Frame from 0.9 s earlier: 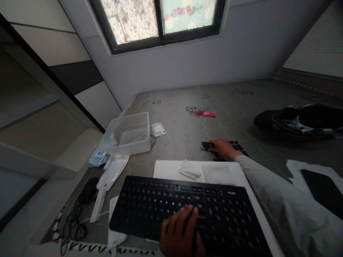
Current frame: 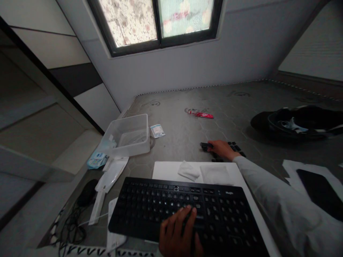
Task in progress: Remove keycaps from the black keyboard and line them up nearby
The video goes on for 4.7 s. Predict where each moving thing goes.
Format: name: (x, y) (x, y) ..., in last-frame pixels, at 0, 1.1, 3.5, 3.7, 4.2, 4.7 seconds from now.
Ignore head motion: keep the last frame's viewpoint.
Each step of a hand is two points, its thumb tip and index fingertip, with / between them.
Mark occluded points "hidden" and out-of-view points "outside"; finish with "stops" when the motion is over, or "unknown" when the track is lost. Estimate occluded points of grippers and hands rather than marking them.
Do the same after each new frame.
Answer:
black keycap puller tool: (206, 146) (229, 146) hidden (208, 225) (204, 254) (207, 232)
right hand: (209, 150)/(209, 148) (227, 150)/(228, 148) unknown

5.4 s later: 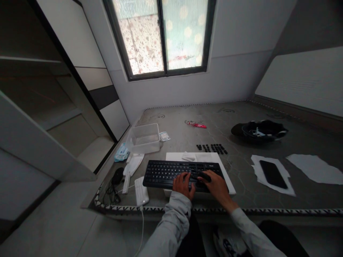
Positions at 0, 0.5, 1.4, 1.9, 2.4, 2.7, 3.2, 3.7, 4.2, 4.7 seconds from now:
black keycap puller tool: (204, 176) (200, 177) (206, 162) (213, 141) (206, 142) (204, 145) (202, 146) (202, 147) (206, 144) (216, 143)
right hand: (199, 177)/(199, 176) (199, 179)/(198, 177) (206, 165)/(205, 162) (212, 146)/(212, 144) (206, 147)/(206, 145) (204, 149)/(205, 147) (202, 151)/(204, 150) (203, 152)/(203, 150) (205, 146)/(206, 148) (211, 144)/(211, 150)

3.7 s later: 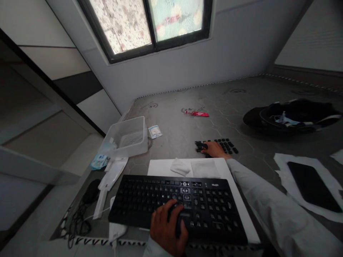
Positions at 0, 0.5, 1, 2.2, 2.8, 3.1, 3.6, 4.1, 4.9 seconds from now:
black keycap puller tool: (202, 146) (207, 142) (222, 153) (196, 205) (190, 229) (180, 248) (213, 237) (199, 220) (200, 213)
black keyboard: (176, 205) (176, 205) (176, 205) (176, 205) (176, 205) (176, 205) (171, 204) (169, 205) (169, 207)
left hand: (178, 219)/(182, 207) (178, 220)/(181, 207) (179, 221)/(180, 210) (179, 222)/(179, 211) (180, 221)/(180, 209) (174, 216)/(180, 209) (180, 220)/(180, 215) (170, 217)/(173, 211) (172, 217)/(174, 211)
right hand: (203, 152)/(204, 149) (206, 146)/(207, 147) (213, 156)/(214, 163) (182, 206)/(186, 212) (172, 223)/(180, 234) (165, 237)/(173, 245) (197, 230)/(203, 237) (199, 226)/(191, 217) (188, 217)/(192, 210)

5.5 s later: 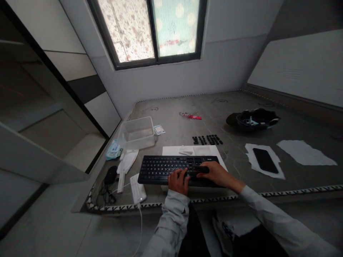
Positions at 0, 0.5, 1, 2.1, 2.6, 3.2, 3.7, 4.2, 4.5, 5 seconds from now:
black keycap puller tool: (202, 169) (210, 129) hidden (202, 140) (221, 143) (200, 180) (197, 177) (196, 173) stops
left hand: (187, 176)/(186, 169) (184, 174)/(186, 172) (183, 174)/(185, 172) (182, 174)/(184, 171) (183, 176)/(184, 172) (187, 183)/(187, 178) (188, 181)/(187, 180) (182, 177)/(184, 174) stops
right hand: (198, 175)/(199, 173) (206, 134)/(206, 133) unknown

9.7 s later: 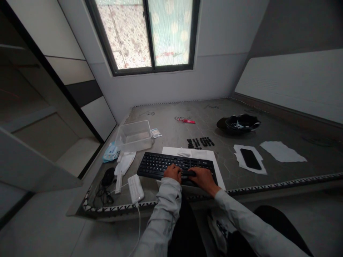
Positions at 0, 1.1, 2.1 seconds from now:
black keycap puller tool: (189, 173) (190, 178) (198, 175)
right hand: (191, 176)/(188, 173) (194, 178)/(189, 175) (206, 181)/(196, 170)

